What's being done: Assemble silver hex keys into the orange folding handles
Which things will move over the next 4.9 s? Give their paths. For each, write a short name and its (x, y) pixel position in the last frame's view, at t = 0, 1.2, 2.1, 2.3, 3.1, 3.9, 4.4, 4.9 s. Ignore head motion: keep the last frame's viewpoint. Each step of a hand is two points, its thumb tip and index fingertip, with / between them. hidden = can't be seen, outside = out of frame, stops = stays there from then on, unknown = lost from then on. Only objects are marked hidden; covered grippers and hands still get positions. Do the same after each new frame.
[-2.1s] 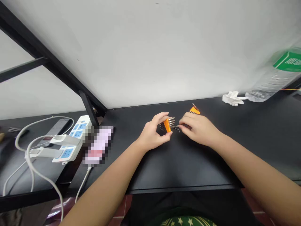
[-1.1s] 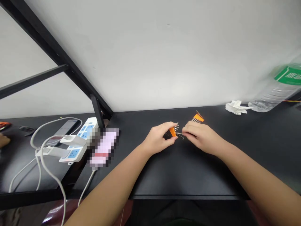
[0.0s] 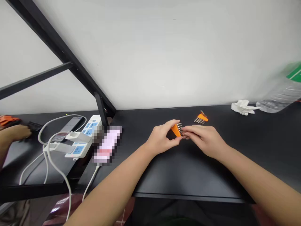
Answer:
orange hex key holder: (176, 131) (174, 128) (176, 131) (175, 130) (179, 134) (167, 129) (164, 122) (164, 121)
orange hex key holder: (203, 117) (203, 117) (203, 117) (203, 117) (203, 117) (202, 117) (191, 126) (179, 133)
left hand: (180, 138)/(180, 122) (177, 134)/(178, 120) (178, 136)/(180, 124) (178, 135)/(179, 123) (182, 139)/(184, 126) (168, 133)/(173, 122) (163, 126)/(166, 116) (180, 137)/(178, 134)
right hand: (188, 133)/(181, 132) (193, 139)/(191, 141) (189, 138)/(183, 137) (190, 136)/(184, 137) (186, 136)/(184, 138) (201, 118)/(202, 114) (198, 124)/(194, 119) (179, 131)/(182, 130)

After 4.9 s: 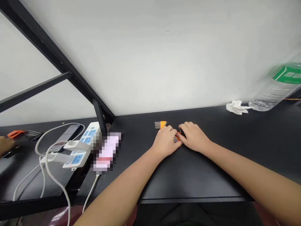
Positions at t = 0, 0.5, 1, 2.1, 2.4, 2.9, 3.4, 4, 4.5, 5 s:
orange hex key holder: (178, 136) (179, 137) (179, 137) (175, 135) (173, 133) (172, 131) (170, 129) (173, 132) (180, 136) (179, 132)
largest silver hex key: hidden hidden (187, 129) (187, 127) (186, 127) (185, 124) (180, 126) (182, 128) (182, 127) (168, 125)
left hand: (180, 140)/(177, 137) (183, 141)/(177, 138) (183, 141)/(177, 138) (174, 136)/(175, 133) (173, 134)/(175, 131) (172, 131)/(173, 128) (173, 126)/(171, 124) (176, 129)/(175, 127) (182, 135)/(179, 130) (180, 134)/(176, 131)
right hand: (179, 133)/(181, 132) (180, 131)/(181, 132) (194, 125)/(192, 123) (198, 126)/(194, 125) (194, 126)/(192, 128) (192, 128)/(192, 128) (189, 129)/(189, 131) (189, 130)/(186, 131) (190, 125)/(185, 112) (193, 130)/(191, 132)

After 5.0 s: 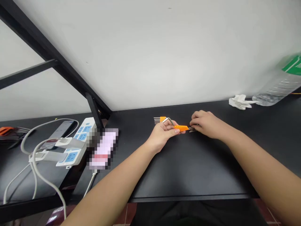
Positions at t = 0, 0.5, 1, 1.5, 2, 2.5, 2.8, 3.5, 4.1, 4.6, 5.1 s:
orange hex key holder: (181, 128) (178, 126) (179, 128) (178, 129) (180, 130) (181, 129) (179, 127) (175, 125) (174, 126) (177, 128) (178, 130)
largest silver hex key: (168, 120) (171, 123) (173, 124) hidden hidden hidden hidden hidden hidden hidden hidden
large silver hex key: hidden (195, 130) (190, 123) (185, 127) (185, 126) (182, 122) (179, 121) hidden hidden hidden hidden
medium silver hex key: (191, 126) (191, 126) (191, 126) (191, 126) (191, 126) hidden hidden hidden (196, 131) (185, 126) (185, 126)
left hand: (181, 130)/(177, 127) (178, 128)/(175, 126) (178, 130)/(176, 129) (177, 131)/(177, 129) (178, 132)/(179, 130) (181, 131)/(178, 119) (179, 128)/(175, 117) (175, 126)/(171, 116) (177, 125)/(173, 121) (178, 125)/(174, 124) (180, 127)/(176, 125)
right hand: (194, 125)/(192, 128) (197, 125)/(194, 127) (198, 127)/(200, 128) (194, 127)/(194, 131) (194, 124)/(191, 128) (188, 125)/(178, 113) (185, 130)/(175, 115) (182, 133)/(171, 118) (201, 129)/(199, 133) (191, 126)/(190, 129) (191, 124)/(187, 127)

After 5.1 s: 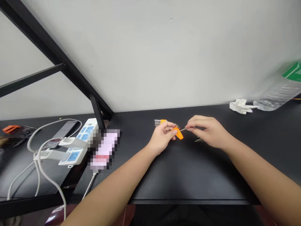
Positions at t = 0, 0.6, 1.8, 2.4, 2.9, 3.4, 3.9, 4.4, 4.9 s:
orange hex key holder: (178, 133) (177, 128) (177, 131) (179, 133) (179, 132) (176, 129) (171, 128) (172, 128) (176, 130)
medium silver hex key: (185, 129) (175, 123) hidden hidden hidden hidden hidden hidden hidden
medium silver hex key: (198, 139) hidden (194, 133) (184, 131) (184, 127) hidden hidden hidden hidden
thin silver hex key: hidden hidden hidden hidden hidden (201, 138) (199, 140) (191, 131) (183, 130)
left hand: (180, 130)/(176, 128) (177, 127)/(174, 123) (179, 129)/(175, 128) (181, 130)/(178, 129) (182, 130)/(177, 128) (176, 125)/(174, 125) (180, 129)/(172, 125) (177, 128)/(172, 124) (180, 131)/(179, 127)
right hand: (190, 128)/(187, 131) (176, 136)/(173, 118) (199, 135)/(200, 136) (189, 131)/(186, 135) (183, 134)/(177, 117) (198, 126)/(193, 125) (203, 139)/(202, 141) (196, 136)/(196, 137) (187, 130)/(187, 134)

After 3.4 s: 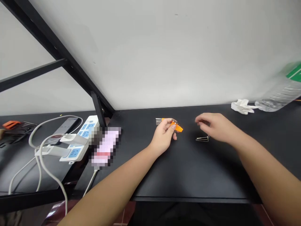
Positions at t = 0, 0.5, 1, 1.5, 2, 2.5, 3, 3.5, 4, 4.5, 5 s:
orange hex key holder: (177, 127) (172, 126) (174, 126) (177, 128) (179, 130) (177, 127) (179, 129) (178, 129) (179, 130) (181, 133) (176, 128)
thin silver hex key: (202, 137) (200, 139) (192, 130) (185, 129) (184, 127) (187, 123) (185, 126) (187, 124) (186, 125) (187, 128) hidden
left hand: (178, 123)/(176, 123) (182, 128)/(173, 123) (178, 126)/(174, 123) (181, 129)/(181, 125) (183, 131)/(183, 126) (184, 128)/(181, 124) (185, 130)/(182, 125) (187, 130)/(183, 127) (186, 130)/(182, 126) (188, 134)/(183, 129) (186, 130)/(180, 127)
right hand: (200, 125)/(194, 124) (204, 138)/(203, 140) (197, 135)/(197, 136) (189, 129)/(188, 133) (188, 127)/(185, 129) (184, 124)/(181, 123) (187, 124)/(185, 117) (183, 129)/(179, 120) (184, 133)/(181, 122) (183, 134)/(182, 127) (180, 127)/(173, 126)

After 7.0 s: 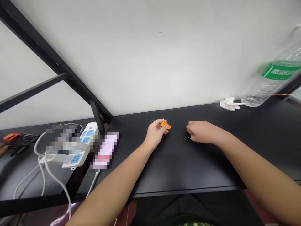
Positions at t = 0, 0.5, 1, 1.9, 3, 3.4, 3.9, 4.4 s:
orange hex key holder: (166, 125) (168, 127) (169, 128) (171, 132) (170, 128) (168, 126) (167, 126) (169, 128)
small silver hex key: (189, 134) (175, 127) (176, 129) (178, 133) (174, 127) (173, 124) hidden hidden
tiny silver hex key: (194, 140) (194, 140) (194, 140) (194, 140) hidden hidden (191, 139) (177, 129)
left hand: (169, 126)/(167, 123) (172, 126)/(171, 124) (174, 128)/(172, 125) (175, 132)/(175, 128) (177, 130)/(176, 126) (172, 125)/(169, 123) (170, 125)/(168, 123) (171, 125)/(171, 123)
right hand: (194, 134)/(194, 136) (181, 126)/(175, 129) (181, 128)/(176, 131) (181, 131)/(178, 134) (171, 118)/(168, 125) (175, 126)/(173, 129) (198, 141)/(198, 142) (184, 132)/(183, 134)

